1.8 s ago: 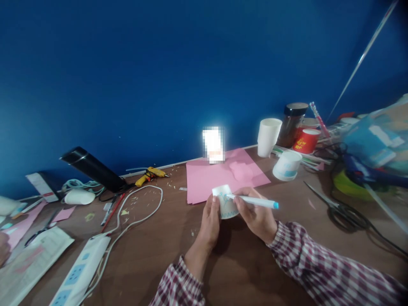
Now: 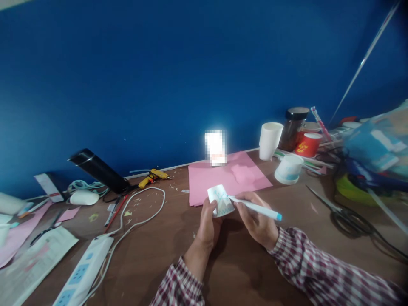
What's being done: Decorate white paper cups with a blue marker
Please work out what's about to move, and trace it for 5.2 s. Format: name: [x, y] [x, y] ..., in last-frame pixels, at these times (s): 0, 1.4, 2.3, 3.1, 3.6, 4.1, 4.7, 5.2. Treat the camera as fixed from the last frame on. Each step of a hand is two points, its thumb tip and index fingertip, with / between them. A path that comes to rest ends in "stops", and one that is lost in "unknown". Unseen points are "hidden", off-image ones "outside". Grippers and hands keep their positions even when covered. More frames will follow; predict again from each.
left hand: [217, 199]/[221, 196] [219, 197]/[224, 195] [220, 199]/[223, 194] [221, 200]/[223, 193] [221, 200]/[223, 194] [222, 201]/[224, 193] [225, 203]/[225, 194] [225, 204]/[224, 195]

